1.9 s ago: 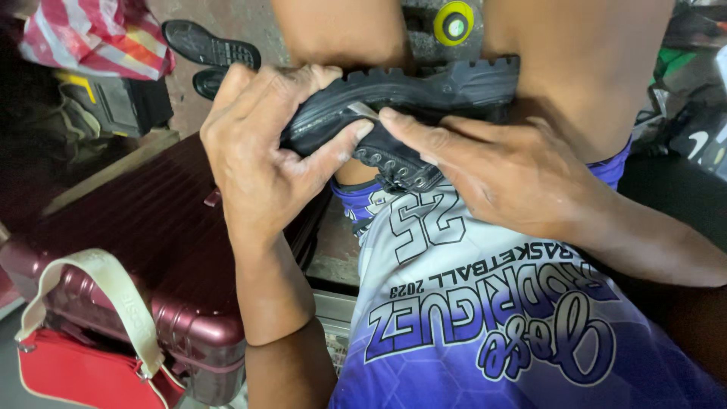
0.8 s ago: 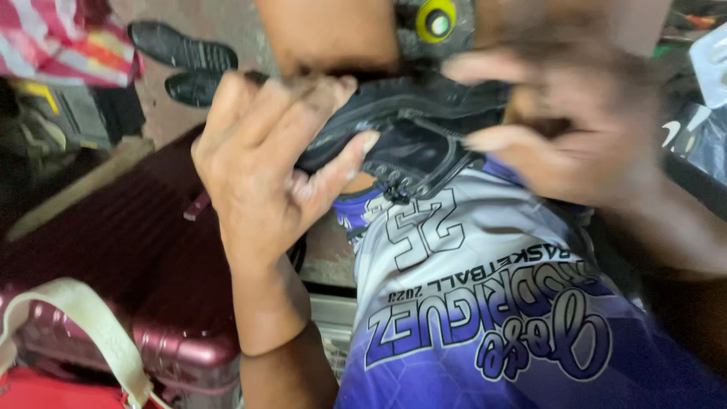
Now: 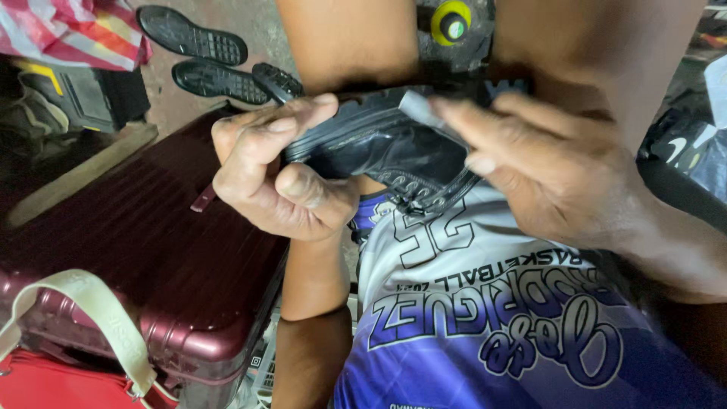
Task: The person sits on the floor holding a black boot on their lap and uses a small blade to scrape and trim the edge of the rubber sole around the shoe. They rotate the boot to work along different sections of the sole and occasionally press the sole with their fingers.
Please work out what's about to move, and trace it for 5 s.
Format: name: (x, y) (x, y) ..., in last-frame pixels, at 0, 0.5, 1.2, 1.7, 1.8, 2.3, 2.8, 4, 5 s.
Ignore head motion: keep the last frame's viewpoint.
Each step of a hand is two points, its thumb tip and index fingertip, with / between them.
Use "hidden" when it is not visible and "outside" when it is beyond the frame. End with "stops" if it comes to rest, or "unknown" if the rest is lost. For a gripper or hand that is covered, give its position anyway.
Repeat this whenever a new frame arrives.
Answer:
black lace-up boot: (392, 139) (403, 137) (406, 134) (403, 136) (414, 136) (392, 118) (392, 118) (376, 145) (386, 155)
flat screwdriver with yellow and black handle: (471, 148) (456, 182) (464, 174) (460, 161) (465, 155) (465, 130) (456, 133) (434, 133) (469, 100)
left hand: (298, 167)/(292, 117) (314, 170)/(299, 113) (324, 144)/(330, 123) (326, 143)/(319, 116) (346, 134)/(342, 116) (395, 150)/(337, 57) (392, 125)/(345, 67) (353, 167)/(296, 137) (272, 201)/(244, 150)
right hand: (472, 152)/(448, 103) (466, 185)/(408, 138) (477, 191)/(425, 115) (466, 200)/(417, 109) (482, 165)/(414, 95) (443, 129)/(418, 61) (427, 130)/(404, 73) (380, 153)/(370, 98) (417, 150)/(395, 80)

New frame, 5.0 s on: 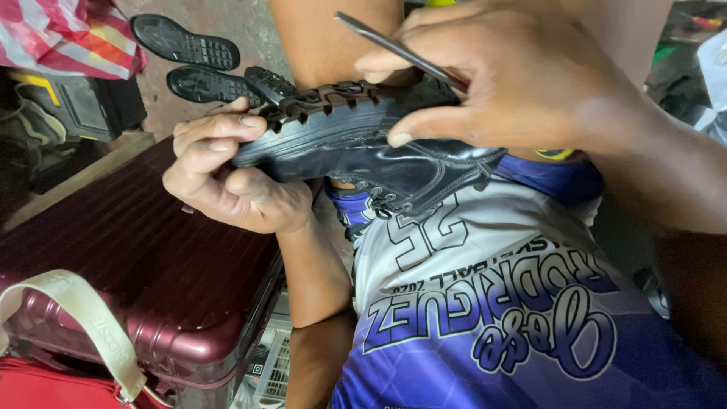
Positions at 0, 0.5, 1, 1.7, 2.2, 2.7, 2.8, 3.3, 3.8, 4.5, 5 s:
black lace-up boot: (369, 142) (372, 153) (377, 134) (385, 140) (397, 139) (388, 128) (384, 123) (367, 119) (374, 131) (371, 124) (367, 123)
flat screwdriver with yellow and black handle: (454, 82) (411, 128) (432, 105) (422, 98) (441, 93) (459, 104) (450, 91) (440, 74) (378, 71) (386, 63) (374, 64)
left hand: (248, 191)/(221, 142) (395, 167)/(315, 97) (396, 146)/(332, 96) (422, 164)/(378, 104) (408, 128)/(375, 109) (409, 126)/(334, 75) (407, 129)/(332, 73) (255, 142)/(261, 42) (288, 90)/(285, 45) (271, 131)/(257, 50) (276, 82)/(294, 63)
right hand: (403, 137)/(376, 64) (405, 136)/(380, 83) (410, 113)/(384, 77) (398, 102)/(391, 73) (405, 92)/(419, 79) (407, 112)/(409, 83) (401, 110)/(392, 72) (383, 116)/(371, 61) (379, 91)/(385, 60) (378, 92)/(380, 53) (372, 94)/(388, 63)

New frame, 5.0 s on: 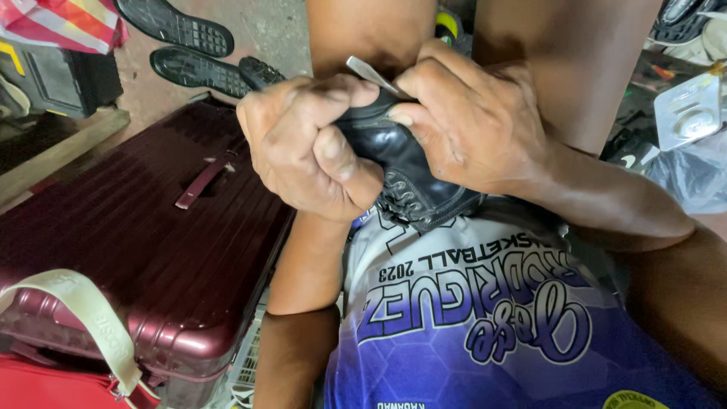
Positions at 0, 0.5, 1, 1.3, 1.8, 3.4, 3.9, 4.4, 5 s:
black lace-up boot: (395, 153) (420, 136) (385, 134) (390, 126) (380, 131) (349, 83) (419, 8) outside (542, 122)
flat screwdriver with yellow and black handle: (398, 93) (451, 112) (441, 121) (443, 98) (446, 109) (472, 171) (504, 108) (579, 82) (598, 63)
left hand: (339, 127)/(345, 102) (350, 106)/(350, 82) (244, 61)/(277, 48) (259, 61)/(279, 28) (389, 147)/(334, 69) unknown
right hand: (392, 119)/(411, 95) (393, 149)/(413, 68) (374, 147)/(380, 62) (392, 131)/(405, 47) (396, 138)/(402, 64) (437, 37)/(376, 121) outside/(420, 62) (675, 21)/outside (607, 103)/(511, 40)

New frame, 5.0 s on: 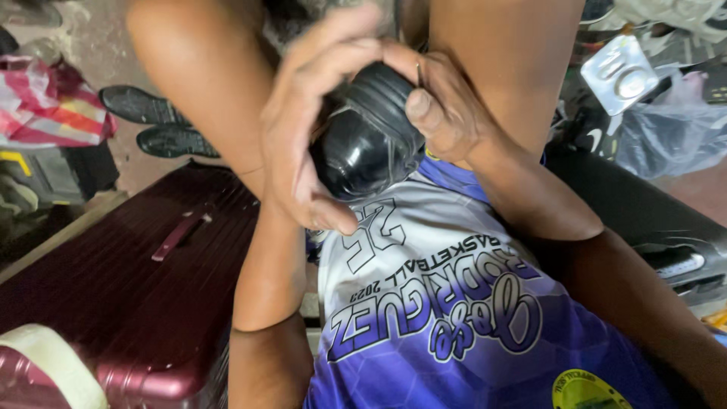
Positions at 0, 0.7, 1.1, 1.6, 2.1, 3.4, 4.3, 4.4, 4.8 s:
black lace-up boot: (366, 131) (345, 123) (340, 113) (349, 121) (360, 104) (354, 101) (357, 94) (362, 99) (363, 104)
flat screwdriver with yellow and black handle: (419, 74) (382, 58) (378, 52) (387, 57) (377, 36) (392, 139) (432, 27) (364, 154) (384, 106)
left hand: (357, 218)/(357, 49) (363, 169)/(330, 65) (363, 140)/(313, 75) (375, 162)/(350, 69) (328, 90)/(340, 20) (355, 118)/(361, 105) (344, 65)/(351, 48) (351, 58)/(356, 38) (385, 145)/(367, 119)
right hand: (414, 104)/(364, 71) (357, 74)/(353, 68) (358, 65)/(334, 59) (360, 68)/(335, 59) (354, 56)/(326, 44) (392, 60)/(358, 47) (426, 53)/(393, 22) (440, 45)/(409, 14) (396, 55)/(377, 48)

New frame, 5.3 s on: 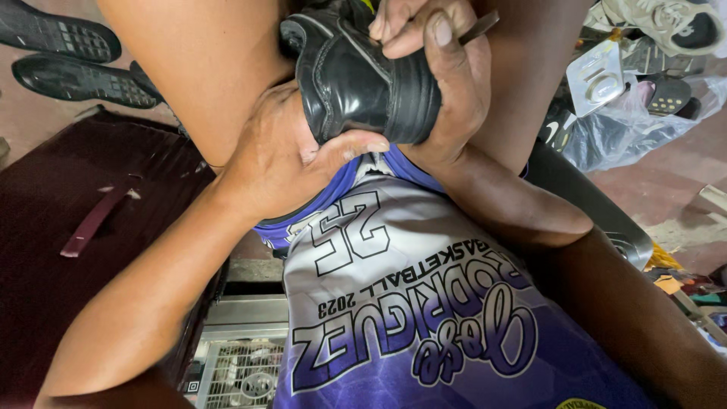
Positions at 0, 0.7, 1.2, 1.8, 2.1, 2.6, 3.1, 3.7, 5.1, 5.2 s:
black lace-up boot: (361, 77) (348, 78) (363, 70) (359, 176) (358, 172) (330, 196) (283, 222) (352, 195) (328, 148) (331, 145)
flat screwdriver with yellow and black handle: (475, 30) (455, 35) (443, 99) (431, 167) (298, 25) (317, 76) (392, 215) (424, 204) (379, 142) (376, 122)
left hand: (388, 151)/(363, 111) (394, 160)/(363, 106) (392, 134)/(385, 97) (369, 243)/(323, 130) (395, 266)/(349, 103) (375, 267)/(282, 135) (349, 247)/(207, 187) (399, 209)/(311, 159) (402, 185)/(271, 70) (401, 184)/(276, 77)
right hand: (447, 32)/(400, 59) (419, 28)/(384, 58) (400, 63)/outside (361, 78)/(331, 82) (352, 36)/(340, 61) (348, 94)/(334, 75) (407, 216)/(373, 192) (459, 218)/(406, 176) (394, 185)/(386, 123) (393, 173)/(381, 127)

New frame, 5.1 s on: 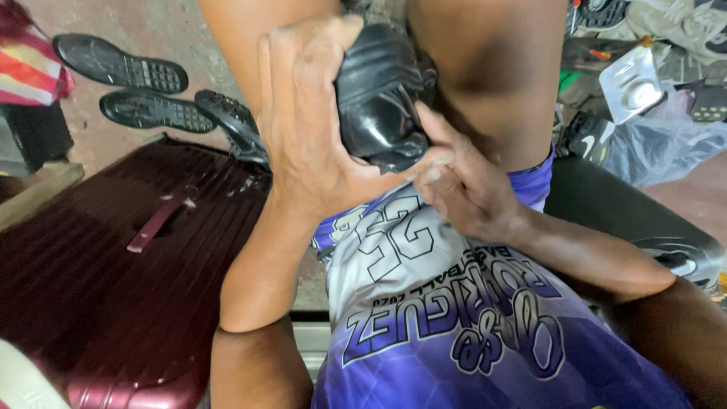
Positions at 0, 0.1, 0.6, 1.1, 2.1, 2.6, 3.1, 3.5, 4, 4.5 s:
black lace-up boot: (384, 100) (386, 98) (407, 148) (374, 137) (387, 112) (400, 121) (336, 19) outside outside (459, 185)
flat screwdriver with yellow and black handle: (418, 127) (416, 107) (500, 162) (665, 195) (469, 94) (501, 73) hidden hidden hidden hidden
left hand: (446, 140)/(344, 25) (446, 141)/(348, 31) (445, 170)/(389, 92) (426, 161)/(337, 58) (412, 170)/(350, 62) (412, 143)/(342, 44) outside outside outside/(360, 45) (422, 97)/outside
right hand: (432, 168)/(424, 109) (431, 156)/(421, 110) (555, 224)/(512, 147) (537, 220)/(662, 59) (418, 176)/(416, 33) (458, 100)/(470, 40) outside outside (542, 73)/outside (514, 42)/outside

